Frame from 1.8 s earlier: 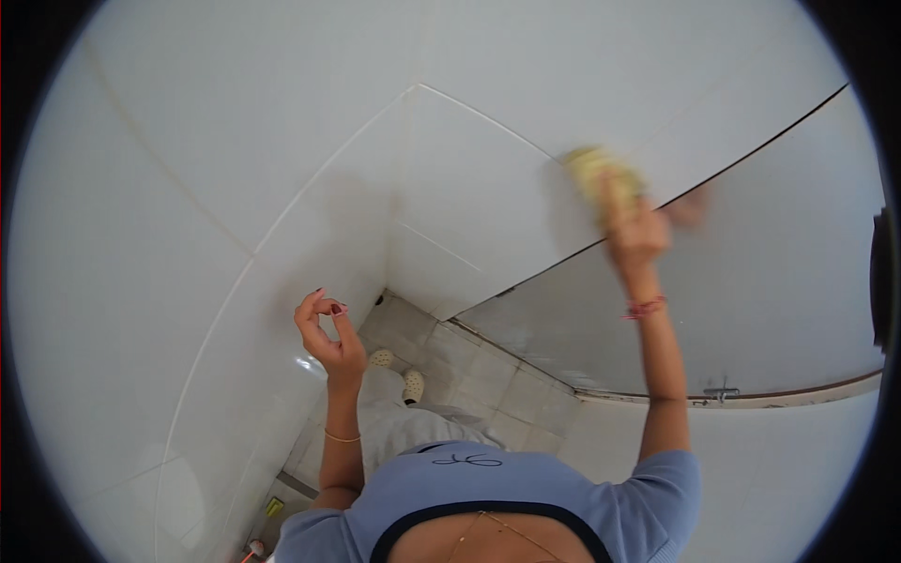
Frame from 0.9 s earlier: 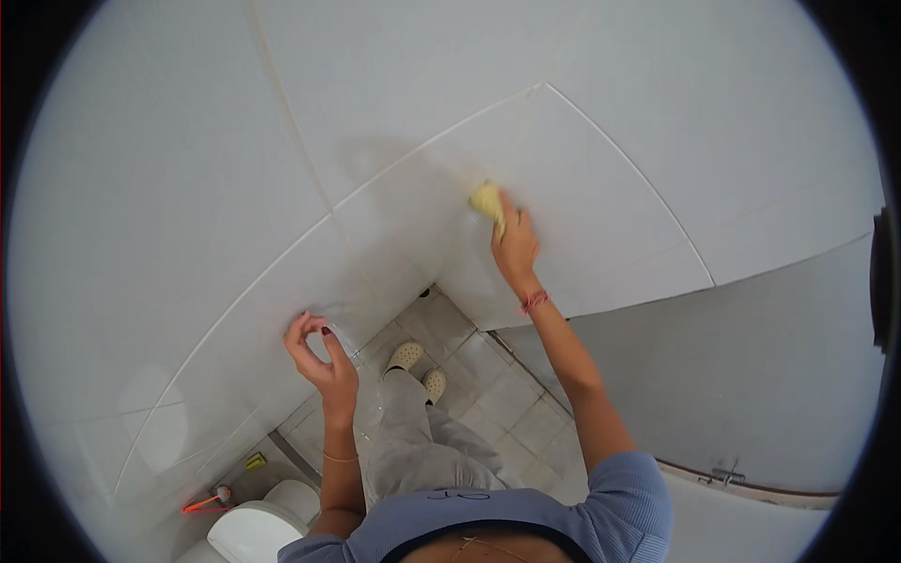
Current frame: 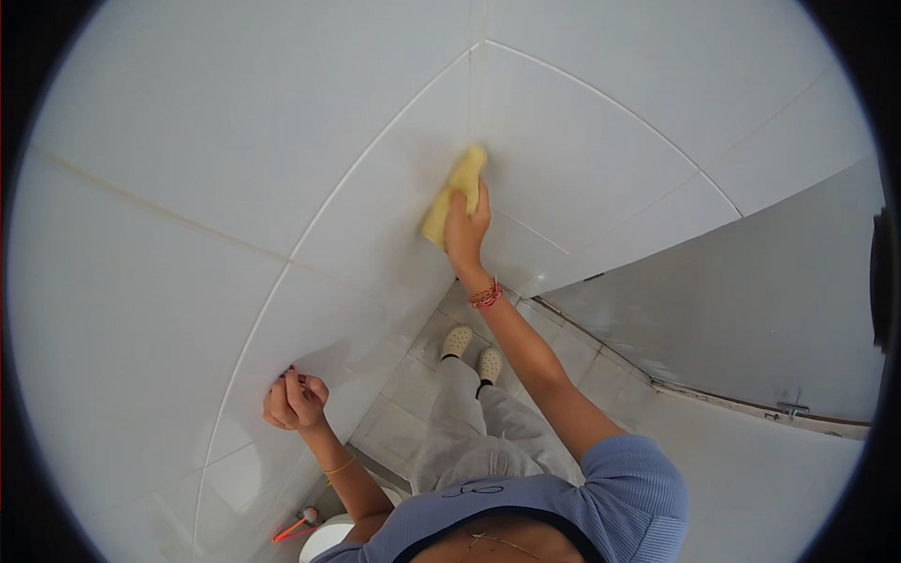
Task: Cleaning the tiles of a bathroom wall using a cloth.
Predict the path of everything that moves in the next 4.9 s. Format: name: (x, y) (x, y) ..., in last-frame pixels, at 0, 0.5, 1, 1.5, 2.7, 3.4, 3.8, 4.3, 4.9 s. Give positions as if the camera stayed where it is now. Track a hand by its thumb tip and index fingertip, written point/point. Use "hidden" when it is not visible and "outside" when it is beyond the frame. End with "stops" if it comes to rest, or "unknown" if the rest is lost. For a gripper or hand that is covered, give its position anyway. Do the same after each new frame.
yellow cleaning cloth: (456, 193) (507, 240) (614, 199) (662, 177) (506, 272) (537, 280) (486, 251) (459, 262) (434, 292)
left hand: (294, 374)/(289, 367) (297, 380)/(295, 369) (293, 380)/(290, 370) (300, 380)/(295, 367) (414, 324)/(411, 318) (409, 323)/(406, 317) (410, 319)/(409, 315) (409, 322)/(408, 318) (405, 330)/(407, 325)
right hand: (459, 189)/(473, 168) (516, 245)/(512, 217) (628, 224)/(616, 201) (642, 197)/(644, 169) (502, 271)/(495, 261) (549, 283)/(536, 275) (481, 249)/(502, 237) (459, 258)/(463, 256) (432, 295)/(443, 284)

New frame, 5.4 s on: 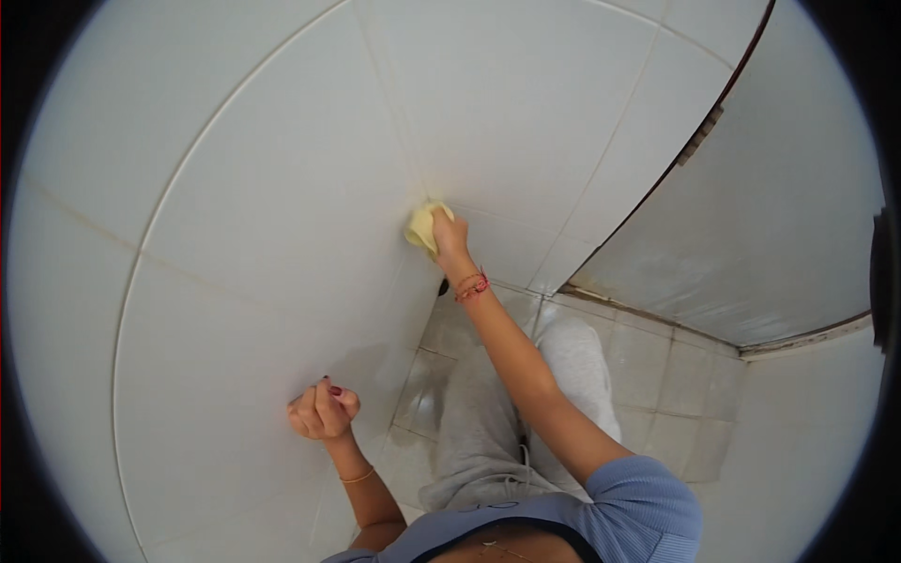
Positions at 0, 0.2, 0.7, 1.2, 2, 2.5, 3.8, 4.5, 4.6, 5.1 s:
yellow cleaning cloth: (427, 227) (411, 127) hidden hidden hidden hidden hidden hidden hidden hidden
left hand: (331, 389)/(325, 376) (335, 382)/(319, 372) (332, 328)/(306, 308) unknown
right hand: (436, 212)/(430, 214) (419, 105)/(426, 87) unknown

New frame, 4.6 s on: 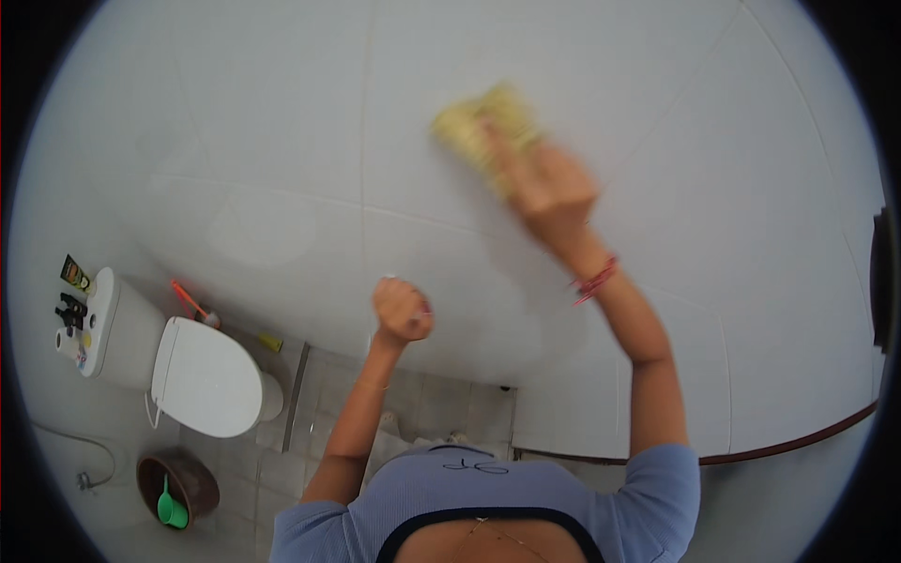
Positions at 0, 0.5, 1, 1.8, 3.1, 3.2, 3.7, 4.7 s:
yellow cleaning cloth: (489, 135) (402, 287) (607, 325) (604, 345) (527, 354) (516, 353) (440, 256) (506, 176)
left hand: (423, 300)/(418, 304) (317, 332)/(317, 337) (373, 321)/(359, 338) (410, 285)/(401, 298) (412, 279)/(416, 245) (390, 279)/(388, 243) (295, 257)/(280, 222) (260, 282)/(262, 267)
right hand: (519, 156)/(499, 116) (399, 289)/(398, 283) (613, 320)/(624, 321) (614, 346)/(624, 351) (536, 348)/(546, 353) (525, 353)/(529, 357) (432, 267)/(442, 257) (470, 192)/(497, 168)

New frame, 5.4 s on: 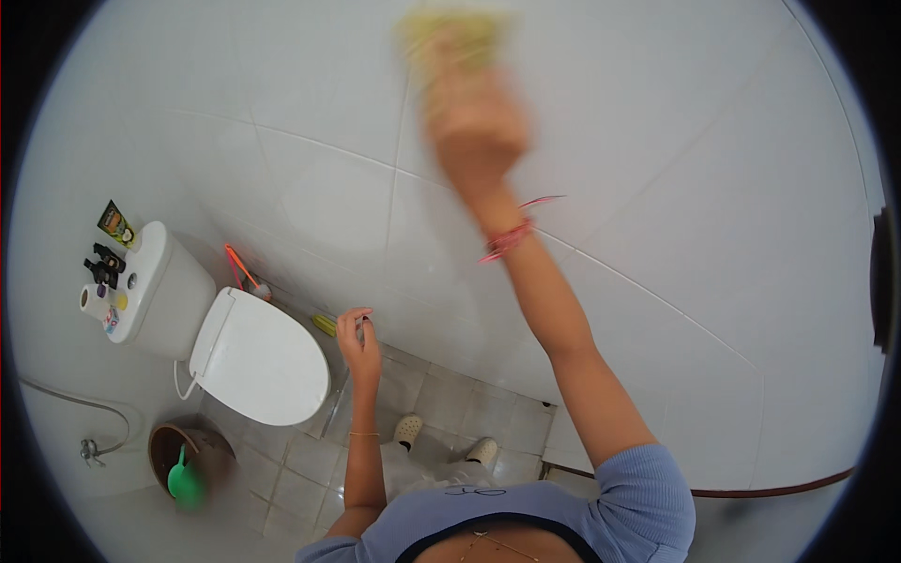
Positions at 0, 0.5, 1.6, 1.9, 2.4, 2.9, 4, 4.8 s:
yellow cleaning cloth: (453, 53) (625, 115) (681, 144) (764, 327) (663, 263) (778, 332) (734, 359) (660, 375)
left hand: (365, 323)/(369, 313) (397, 262)/(397, 246) (430, 252)/(440, 238) (435, 242)/(445, 230) (596, 277)/(600, 253) (618, 284)/(612, 245) (631, 289)/(607, 233) (589, 283)/(597, 243)
right hand: (463, 97)/(466, 57) (626, 152)/(637, 110) (668, 171)/(690, 146) (771, 329)/(782, 334) (655, 283)/(671, 268) (784, 331)/(793, 334) (737, 361)/(747, 363) (665, 375)/(671, 376)

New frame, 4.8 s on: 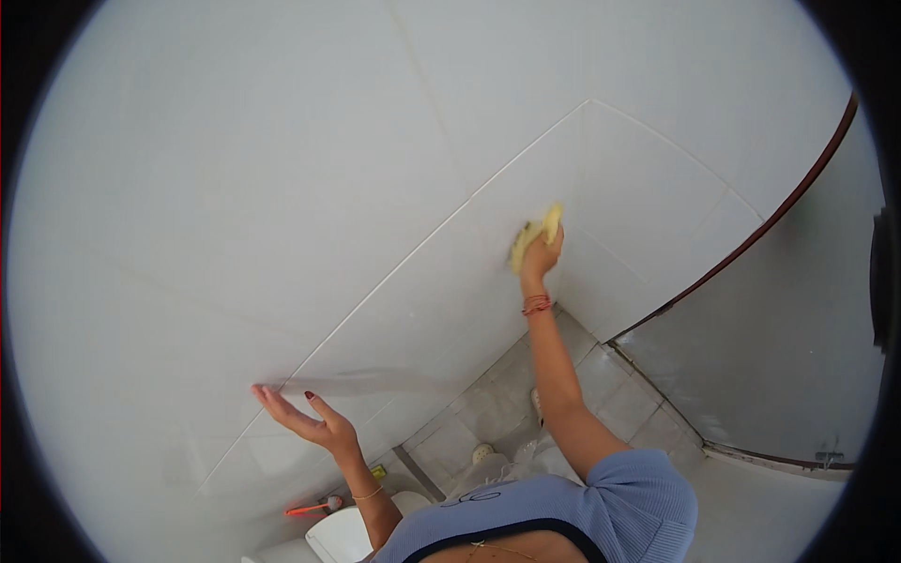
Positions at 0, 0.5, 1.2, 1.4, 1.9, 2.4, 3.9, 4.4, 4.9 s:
yellow cleaning cloth: (536, 235) (285, 321) (367, 351) (325, 365) (454, 304) (499, 237) (135, 288) (285, 446) (196, 403)
left hand: (301, 396)/(259, 390) (274, 430)/(243, 418) (302, 422)/(250, 411) (300, 423)/(247, 411) (297, 415)/(246, 411) (390, 383)/(346, 360) (328, 525)/(319, 518) (342, 562)/(334, 557) outside
right hand: (538, 230)/(548, 217) (312, 330)/(291, 322) (362, 357)/(383, 336) (334, 374)/(326, 363) (458, 299)/(476, 280) (496, 241)/(513, 217) (157, 297)/(113, 277) (292, 436)/(272, 447) (214, 402)/(181, 408)

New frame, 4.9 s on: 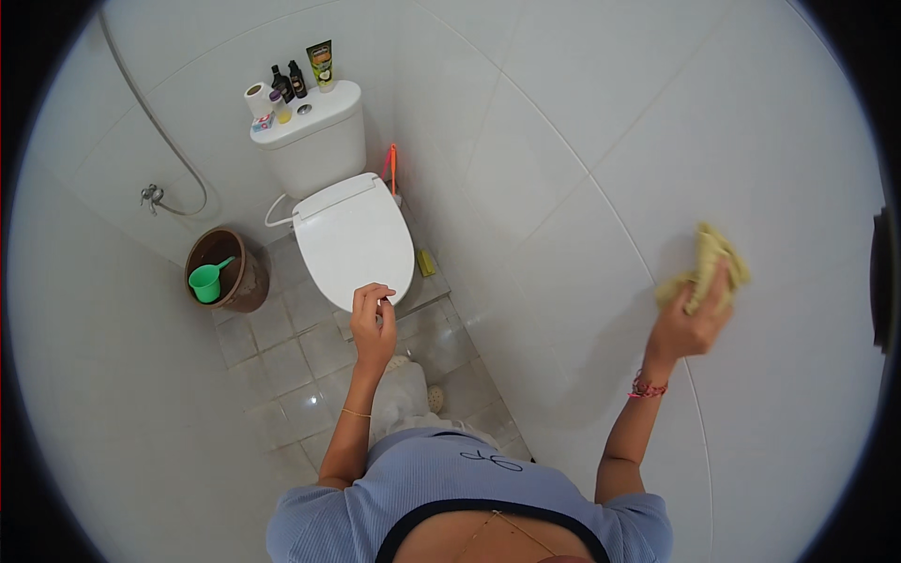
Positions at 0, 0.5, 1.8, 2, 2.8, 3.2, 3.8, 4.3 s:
yellow cleaning cloth: (708, 272) (741, 126) outside (484, 69) (464, 112) (606, 78) (497, 183) (751, 116)
left hand: (382, 303)/(390, 294) (400, 217)/(409, 209) (375, 174)/(381, 169) (378, 176)/(383, 169) (358, 182)/(364, 176) (395, 174)/(402, 170) (414, 199)/(420, 197) (432, 174)/(441, 174)
right hand: (694, 283)/(717, 257) (714, 125)/(750, 106) (512, 8)/outside (496, 76)/(481, 58) (462, 118)/(462, 111) (618, 103)/(603, 64) (492, 190)/(488, 174) (762, 137)/(788, 116)

